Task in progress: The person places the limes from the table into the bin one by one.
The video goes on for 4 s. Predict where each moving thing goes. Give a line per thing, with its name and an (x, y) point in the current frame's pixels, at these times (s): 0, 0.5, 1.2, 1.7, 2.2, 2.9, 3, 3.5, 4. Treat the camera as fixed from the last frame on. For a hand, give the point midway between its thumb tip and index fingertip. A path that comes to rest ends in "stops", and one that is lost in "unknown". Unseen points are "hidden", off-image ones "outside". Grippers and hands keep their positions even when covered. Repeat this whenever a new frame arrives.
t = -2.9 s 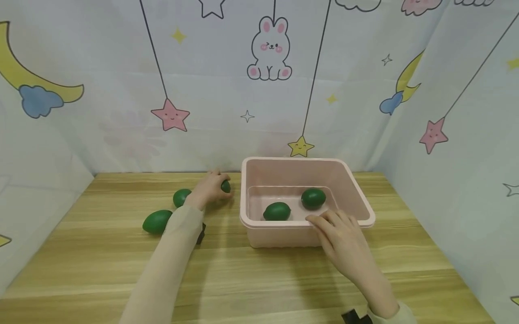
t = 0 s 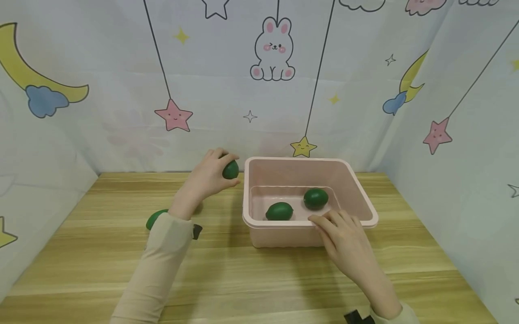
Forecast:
green lime: (229, 168) (234, 166) (246, 164) (259, 162) (271, 163) (282, 172) (284, 173) (284, 178) (282, 184)
left hand: (236, 170) (241, 167) (253, 165) (265, 165) (277, 165) (287, 176) (288, 176) (288, 183) (285, 189)

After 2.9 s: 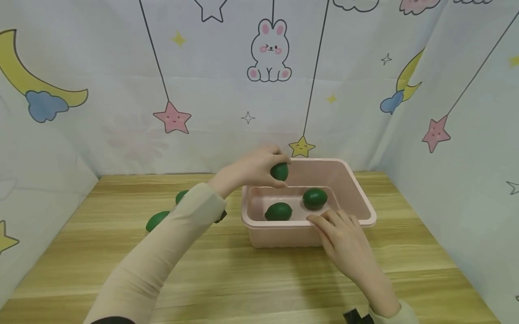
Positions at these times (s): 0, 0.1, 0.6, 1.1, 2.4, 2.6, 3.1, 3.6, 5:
green lime: (278, 171) (279, 172) (281, 178) (279, 183) (275, 186) (262, 199) stops
left hand: (285, 176) (285, 176) (285, 183) (283, 189) (277, 192) (277, 190) (278, 188) (276, 189) (261, 190)

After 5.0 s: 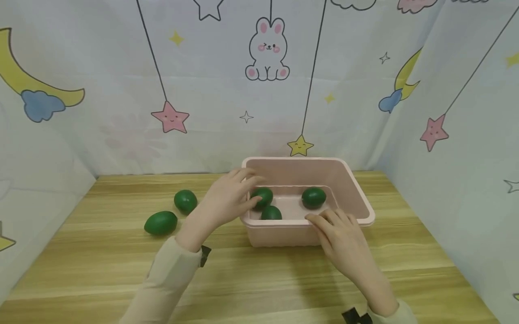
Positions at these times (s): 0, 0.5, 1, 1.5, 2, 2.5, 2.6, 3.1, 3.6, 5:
left hand: (259, 189) (247, 188) (229, 186) (216, 183) (206, 185) (198, 189) (197, 190) (194, 194) (195, 197) (195, 200)

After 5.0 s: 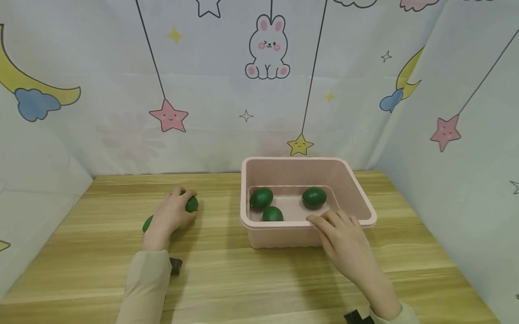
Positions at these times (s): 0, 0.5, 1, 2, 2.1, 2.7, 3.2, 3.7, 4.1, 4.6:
green lime: (188, 203) (190, 202) (192, 198) (197, 190) (199, 189) (205, 184) (213, 178) (225, 169) (240, 164) (260, 165)
left hand: (194, 201) (197, 200) (198, 197) (205, 191) (206, 190) (212, 185) (219, 180) (231, 172) (248, 170) (266, 171)

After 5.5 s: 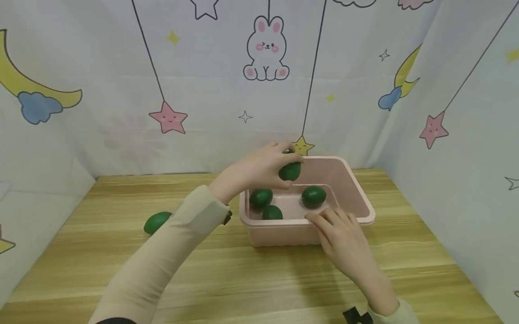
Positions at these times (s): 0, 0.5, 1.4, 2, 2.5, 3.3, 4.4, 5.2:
green lime: (289, 167) (295, 172) (297, 182) (282, 204) stops
left hand: (294, 173) (300, 178) (298, 185) (300, 186) (299, 193) (293, 193) (274, 198) (250, 195)

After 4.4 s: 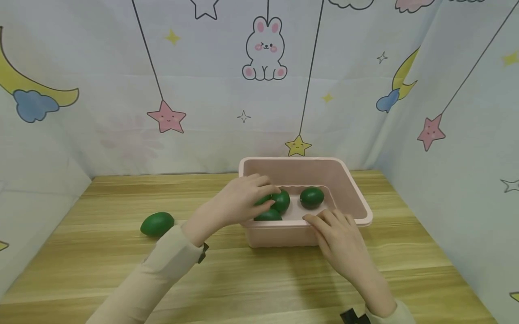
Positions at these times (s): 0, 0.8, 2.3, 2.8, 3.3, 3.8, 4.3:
left hand: (272, 197) (248, 195) (205, 187) (190, 190) (179, 194) (172, 203) (169, 211)

